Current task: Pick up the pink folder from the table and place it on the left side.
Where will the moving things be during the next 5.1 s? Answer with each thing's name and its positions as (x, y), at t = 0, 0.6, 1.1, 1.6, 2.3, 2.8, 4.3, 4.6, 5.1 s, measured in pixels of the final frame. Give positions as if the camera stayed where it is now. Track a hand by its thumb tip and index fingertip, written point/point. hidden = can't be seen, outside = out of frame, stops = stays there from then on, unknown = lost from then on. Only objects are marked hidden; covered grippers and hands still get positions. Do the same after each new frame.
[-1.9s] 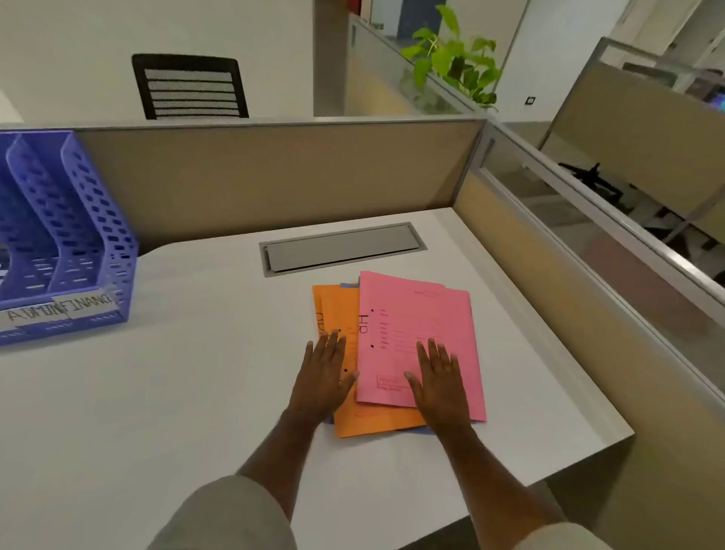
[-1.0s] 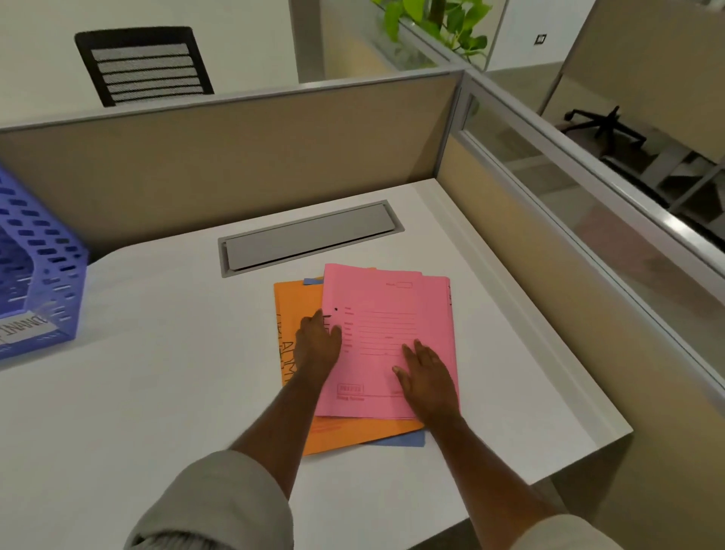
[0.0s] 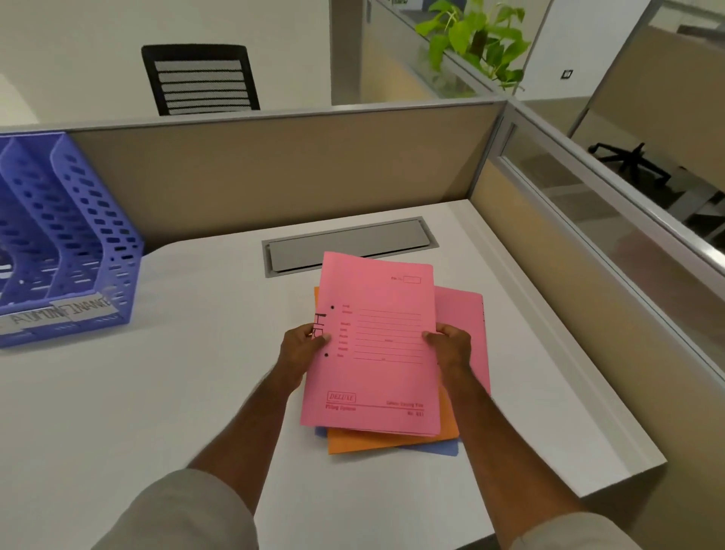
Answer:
pink HR folder: (375, 340) (285, 369) (212, 409) (161, 426) (129, 429) (59, 443) (20, 460) stops
left hand: (329, 336)/(330, 331) (225, 369)/(230, 371) (151, 417)/(149, 425) (92, 436)/(85, 454) (53, 440)/(50, 445) outside (67, 401)/(50, 373) (154, 374)/(139, 344) (282, 358)/(266, 325)
right hand: (425, 330)/(424, 329) (334, 352)/(339, 347) (259, 383)/(261, 379) (216, 393)/(218, 391) (184, 399)/(182, 403) (110, 415)/(118, 413) (123, 384)/(157, 338) (203, 362)/(232, 319) (326, 351)/(356, 318)

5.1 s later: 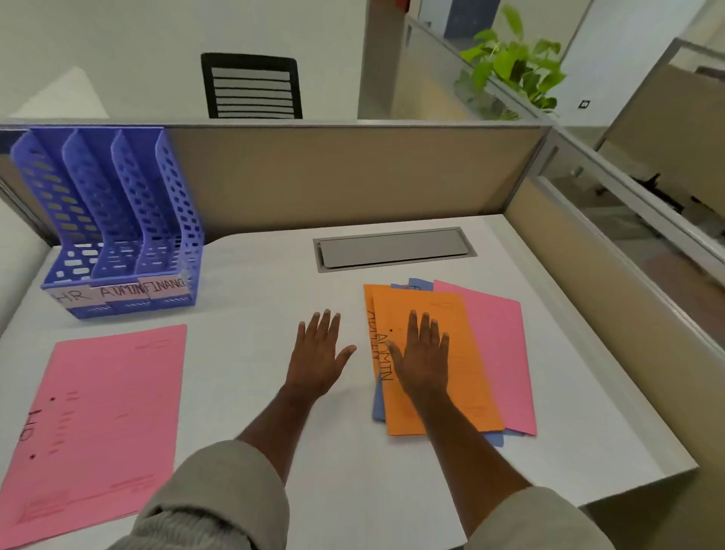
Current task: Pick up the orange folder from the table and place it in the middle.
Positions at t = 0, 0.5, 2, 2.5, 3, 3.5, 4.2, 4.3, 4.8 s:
orange ADMIN folder: (432, 357) (432, 357) (396, 355) (319, 363) (283, 378) (274, 384) stops
left hand: (352, 343)/(335, 313) (389, 357)/(371, 330) (347, 361)/(342, 345) (265, 374)/(264, 371) (225, 394)/(221, 393) (214, 398)/(210, 393) (231, 380)/(218, 367) (242, 375)/(226, 359) (318, 352)/(301, 323)
right hand: (390, 339)/(417, 312) (434, 348)/(459, 324) (447, 345)/(449, 337) (370, 346)/(371, 339) (333, 357)/(336, 348) (329, 364)/(326, 361) (331, 355)/(338, 347) (331, 352)/(341, 338) (354, 347)/(373, 319)

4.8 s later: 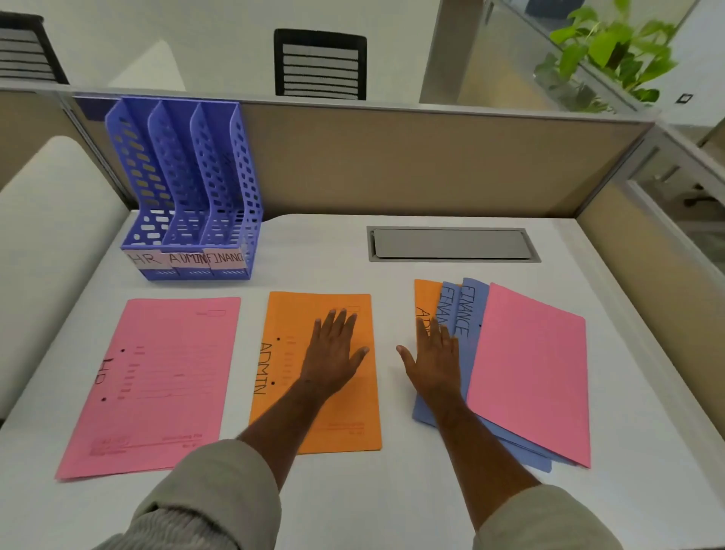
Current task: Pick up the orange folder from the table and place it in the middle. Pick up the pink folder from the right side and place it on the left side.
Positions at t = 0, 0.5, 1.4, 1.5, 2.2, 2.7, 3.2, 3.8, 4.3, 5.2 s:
pink HR folder: (531, 366) (531, 366) (531, 366) (531, 366) (554, 351) (555, 307) (513, 319) (452, 327) (376, 334) (251, 366)
left hand: (365, 344)/(351, 312) (432, 350)/(421, 316) (505, 383)/(492, 344) (505, 385)/(492, 345) (568, 359)/(555, 327) (567, 299)/(572, 293) (476, 318)/(489, 297) (401, 327)/(401, 320) (317, 333)/(316, 335) (182, 374)/(180, 376)
right hand: (401, 344)/(424, 317) (466, 352)/(490, 327) (560, 385)/(586, 374) (561, 385)/(587, 372) (622, 328)/(597, 336) (581, 294)/(564, 290) (552, 316)/(570, 313) (497, 334)/(503, 329) (427, 341)/(431, 337) (298, 357)/(306, 353)

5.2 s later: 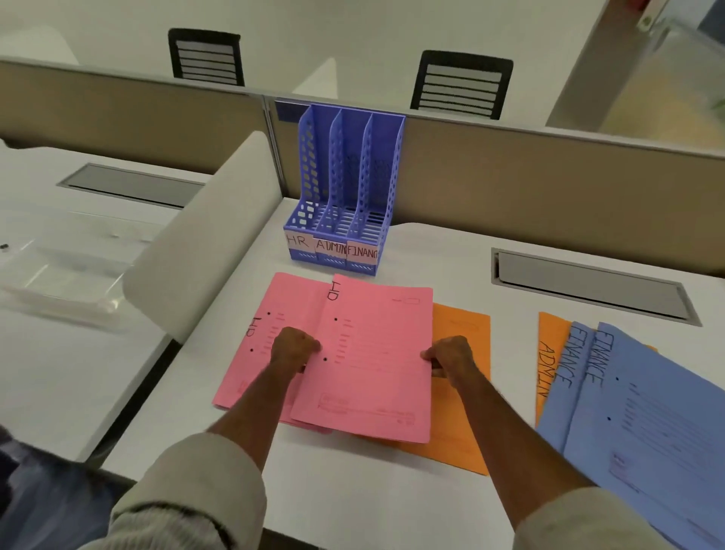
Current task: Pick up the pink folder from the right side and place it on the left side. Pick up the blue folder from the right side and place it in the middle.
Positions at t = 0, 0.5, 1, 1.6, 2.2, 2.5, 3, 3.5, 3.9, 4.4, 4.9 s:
pink HR folder: (372, 356) (325, 349) (312, 348) (308, 349) (294, 344) stops
blue FINANCE folder: (663, 437) (663, 437) (663, 437) (663, 437) (663, 437) (663, 437) (663, 437) (663, 437) (663, 437) (662, 432) (679, 450)
left hand: (319, 346)/(316, 348) (268, 338)/(264, 338) (253, 337)/(251, 337) (280, 324)/(268, 311) (372, 319)/(357, 287) (422, 330)/(409, 294) (490, 360)/(480, 322) (547, 391)/(540, 353) (595, 409)/(577, 369) (616, 399)/(589, 376) (630, 427)/(610, 416)
right hand: (422, 359)/(427, 358) (367, 352)/(373, 349) (358, 350)/(355, 350) (353, 346)/(361, 338) (396, 329)/(422, 297) (440, 336)/(469, 306) (529, 367)/(565, 344) (590, 398)/(626, 379) (633, 415)/(667, 399) (641, 431)/(669, 421) (634, 438)/(666, 425)

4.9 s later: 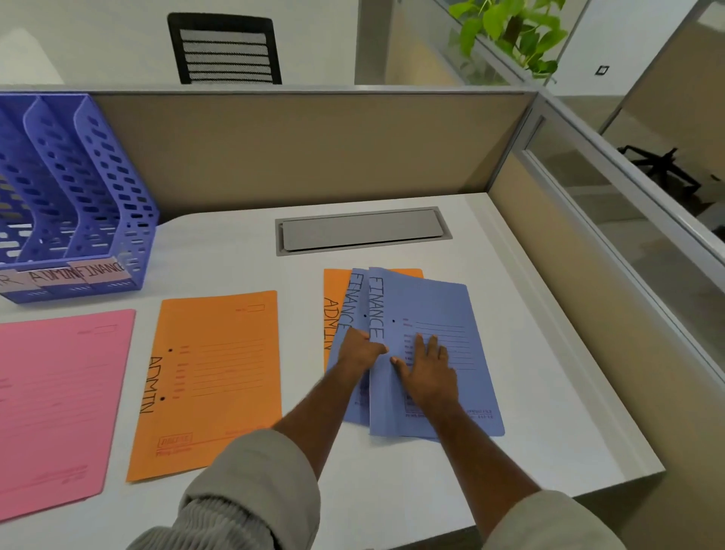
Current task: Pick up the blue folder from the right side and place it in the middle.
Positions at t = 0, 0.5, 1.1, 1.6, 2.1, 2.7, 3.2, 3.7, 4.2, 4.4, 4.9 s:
blue FINANCE folder: (428, 352) (417, 350) (432, 337) (473, 340) (480, 345) stops
blue FINANCE folder: (355, 329) (355, 329) (355, 329) (355, 329) (355, 329) (355, 329) (399, 347) (387, 343) (349, 347) (327, 343) (315, 325)
left hand: (389, 350)/(374, 346) (366, 354)/(361, 337) (384, 345)/(373, 330) (426, 350)/(417, 343) (432, 347)/(421, 346) (380, 328)/(378, 315) (346, 327)/(331, 324) (347, 319)/(340, 324) (310, 324)/(302, 319) (281, 326)/(273, 323) (259, 321)/(260, 323)
right hand: (395, 357)/(422, 334) (432, 345)/(459, 328) (480, 333)/(485, 318) (518, 333)/(522, 316) (525, 338)/(528, 327) (444, 331)/(454, 306) (377, 352)/(388, 325) (383, 337)/(390, 312) (378, 332)/(395, 310) (375, 333)/(393, 312) (375, 317)/(376, 308)

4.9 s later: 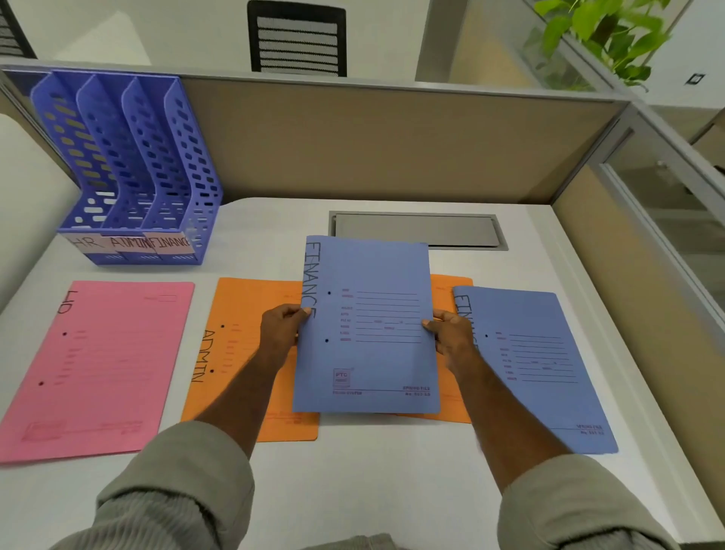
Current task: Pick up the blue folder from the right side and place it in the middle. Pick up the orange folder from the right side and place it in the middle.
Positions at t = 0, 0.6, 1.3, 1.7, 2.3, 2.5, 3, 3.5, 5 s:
blue FINANCE folder: (367, 324) (429, 326) (519, 354) (524, 367) (530, 367) stops
orange ADMIN folder: (447, 346) (447, 346) (447, 346) (447, 346) (447, 346) (447, 346) (425, 343) (422, 339) (383, 338)
left hand: (308, 311)/(309, 313) (371, 316)/(366, 319) (468, 338)/(455, 341) (479, 349)/(466, 356) (469, 345)/(466, 354) (452, 334)/(448, 339) (377, 342)/(371, 321) (385, 324)/(379, 322) (332, 325)/(329, 320)
right hand: (422, 322)/(424, 314) (487, 324)/(486, 317) (576, 353)/(574, 349) (578, 357)/(580, 359) (572, 353)/(580, 343) (526, 336)/(540, 317) (418, 353)/(426, 320) (395, 361)/(421, 326) (441, 328)/(439, 323)

